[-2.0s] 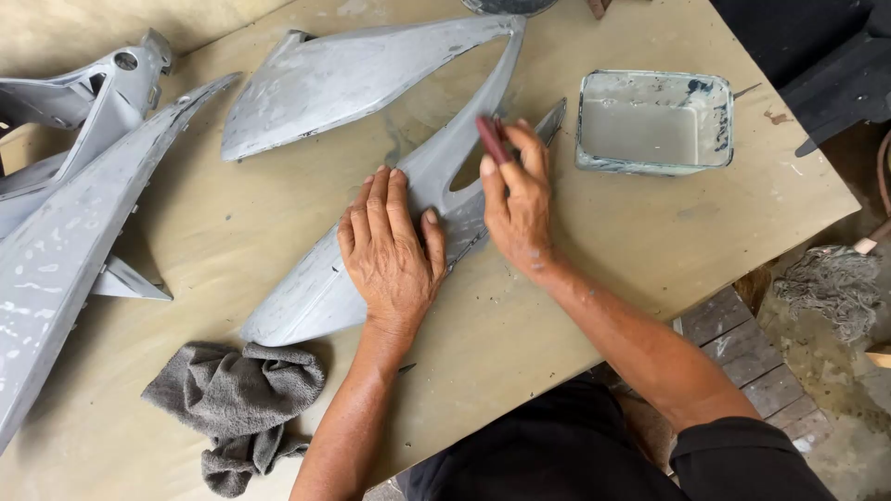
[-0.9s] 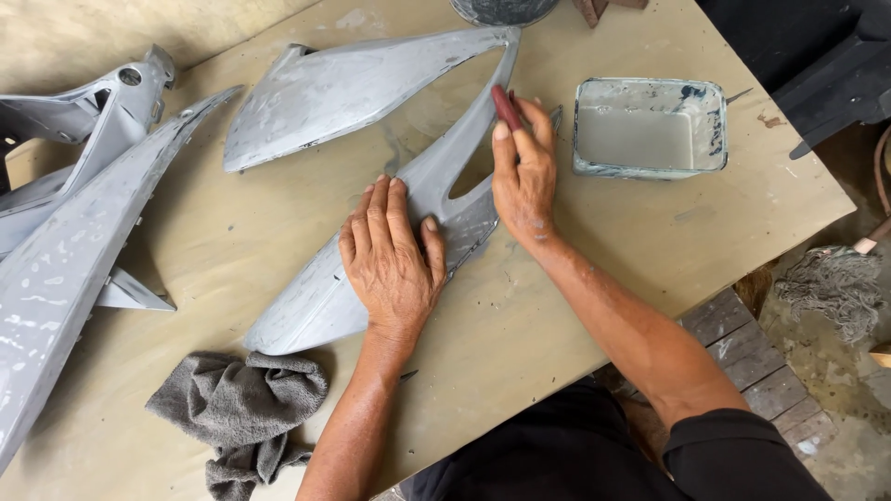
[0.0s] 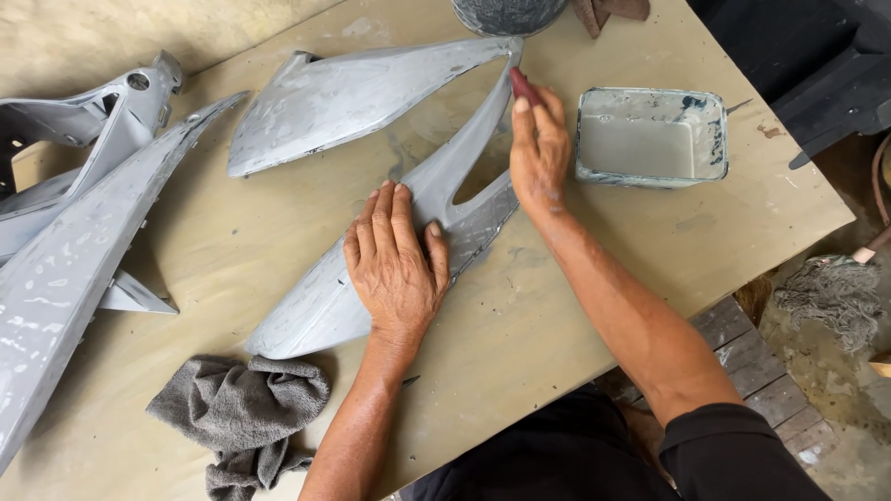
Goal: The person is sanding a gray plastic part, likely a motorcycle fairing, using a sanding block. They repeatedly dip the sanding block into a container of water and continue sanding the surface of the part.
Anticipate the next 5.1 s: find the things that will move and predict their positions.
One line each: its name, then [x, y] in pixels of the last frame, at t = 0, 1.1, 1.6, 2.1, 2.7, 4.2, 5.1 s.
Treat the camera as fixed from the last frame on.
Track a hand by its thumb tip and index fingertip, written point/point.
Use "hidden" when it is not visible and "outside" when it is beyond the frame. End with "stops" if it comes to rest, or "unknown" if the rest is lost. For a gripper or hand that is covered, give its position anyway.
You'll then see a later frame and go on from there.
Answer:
dark red sanding block: [523, 88] [490, 148] [484, 163] [468, 188] [472, 183] [475, 169] [464, 185]
right hand: [522, 106]/[515, 94] [485, 170]/[483, 138] [479, 184]/[476, 154] [464, 208]/[459, 175] [470, 200]/[464, 170] [475, 187]/[464, 166] [466, 202]/[459, 179]

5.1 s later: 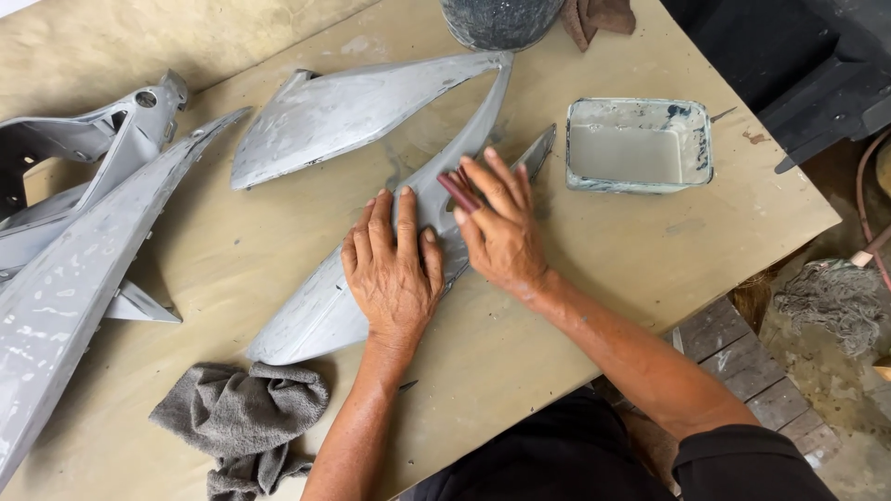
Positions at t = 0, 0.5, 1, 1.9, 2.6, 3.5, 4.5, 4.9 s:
dark red sanding block: [458, 192] [479, 147] [495, 119] [467, 171] [457, 186] [447, 203] [461, 179] [463, 183]
right hand: [460, 209]/[452, 186] [479, 165]/[472, 142] [491, 141]/[488, 114] [468, 191]/[461, 168] [457, 204]/[448, 177] [450, 219]/[437, 190] [461, 196]/[451, 173] [462, 200]/[452, 176]

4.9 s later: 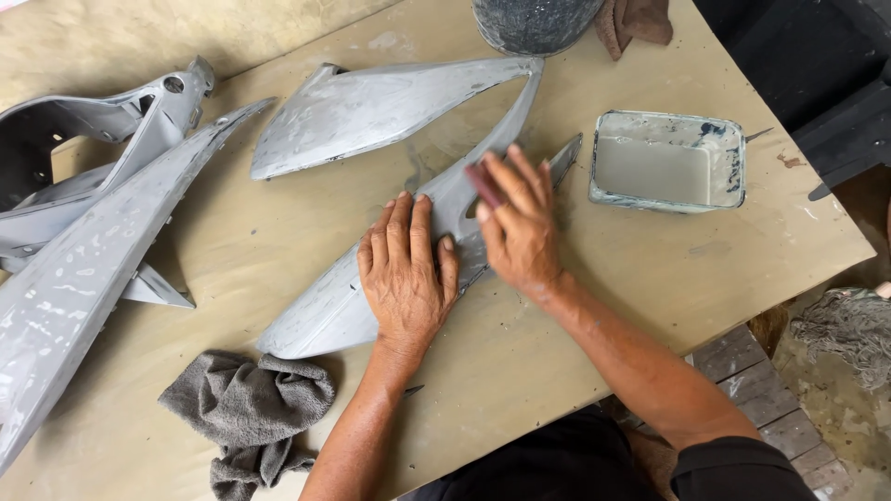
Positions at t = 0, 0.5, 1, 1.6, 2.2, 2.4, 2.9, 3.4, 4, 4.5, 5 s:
dark red sanding block: [484, 185] [456, 228] [475, 190] [455, 222] [491, 177] [472, 210] [496, 169] [487, 177] [531, 147] [650, 166] [659, 174]
left hand: [446, 236]/[427, 195] [442, 236]/[420, 194] [441, 238]/[420, 194] [435, 239]/[418, 196] [439, 237]/[421, 195] [438, 237]/[420, 195] [440, 237]/[422, 194] [441, 236]/[423, 194] [444, 238]/[429, 193] [577, 238]/[573, 191] [639, 210]/[628, 195]
right hand: [482, 202]/[474, 177] [458, 244]/[445, 215] [474, 209]/[464, 175] [455, 240]/[442, 208] [492, 198]/[485, 169] [474, 226]/[464, 200] [493, 188]/[490, 159] [486, 196]/[477, 170] [530, 168]/[526, 141] [655, 183]/[658, 181] [665, 194]/[669, 191]

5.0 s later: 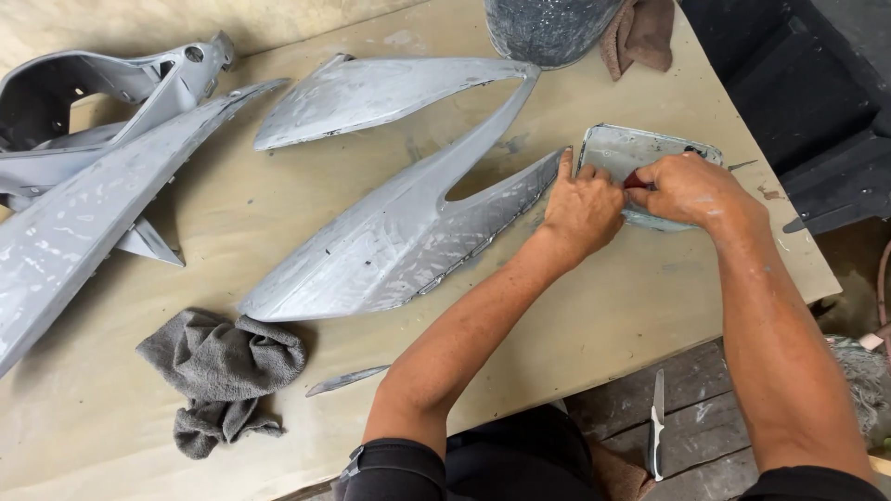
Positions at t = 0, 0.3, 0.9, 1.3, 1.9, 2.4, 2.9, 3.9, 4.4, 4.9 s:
dark red sanding block: [633, 180] [633, 163] [493, 186] [478, 196] [481, 199] [494, 191] [501, 184] [502, 173] [498, 177] [527, 158]
gray forked plastic fairing: [401, 225] [401, 225] [399, 209] [399, 206] [393, 208] [392, 209] [394, 210] [363, 224] stops
left hand: [612, 213]/[604, 199] [611, 218]/[604, 195] [427, 192]/[415, 144] [423, 194]/[406, 151] [423, 196]/[402, 155] [437, 201]/[404, 156] [440, 201]/[405, 158] [446, 203]/[428, 193] [445, 203]/[444, 187] [446, 201]/[443, 188]
right hand: [637, 199]/[643, 198] [635, 170]/[643, 171] [486, 209]/[487, 188] [474, 215]/[473, 194] [477, 215]/[475, 199] [491, 207]/[490, 192] [499, 202]/[500, 185] [497, 193]/[502, 173] [497, 194]/[498, 177] [518, 176]/[525, 157]

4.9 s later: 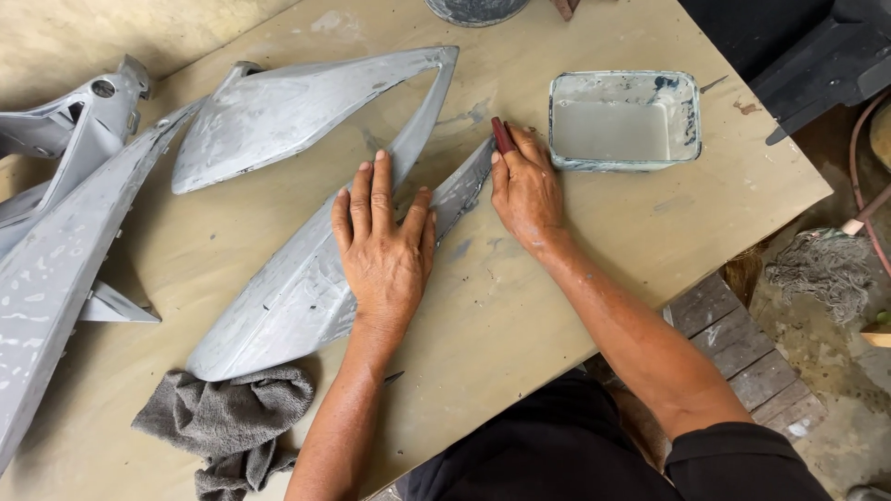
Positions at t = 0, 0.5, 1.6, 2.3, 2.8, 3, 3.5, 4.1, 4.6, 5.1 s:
dark red sanding block: [503, 135] [507, 129] [504, 134] [481, 163] [474, 172] [477, 165] [462, 189] [461, 188] [455, 197] [463, 183]
right hand: [498, 157]/[499, 134] [500, 150]/[503, 132] [500, 155]/[498, 139] [484, 177]/[481, 161] [477, 190]/[472, 176] [478, 184]/[475, 164] [462, 206]/[453, 183] [462, 206]/[456, 189] [454, 216]/[449, 197] [465, 200]/[459, 182]

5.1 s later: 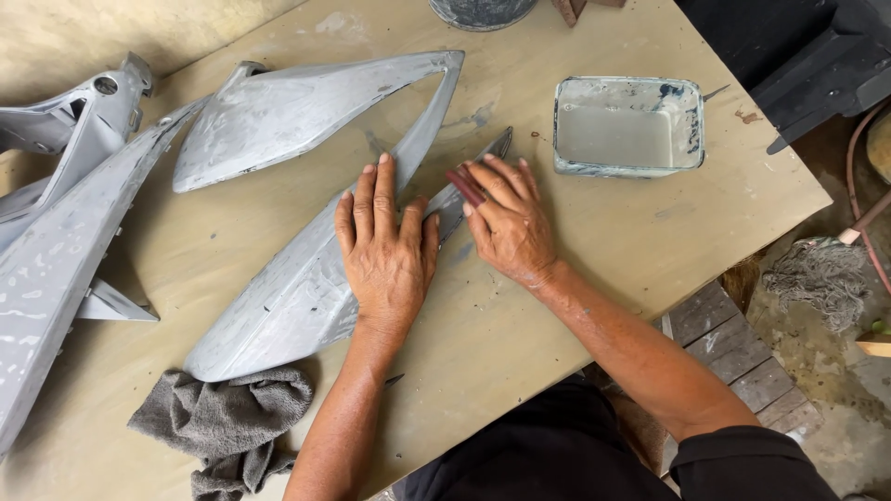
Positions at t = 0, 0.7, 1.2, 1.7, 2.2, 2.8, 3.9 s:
dark red sanding block: [465, 185] [498, 136] [510, 134] stops
right hand: [467, 202]/[461, 183] [495, 157]/[492, 134] [504, 153]/[504, 130] [504, 151]/[507, 140] stops

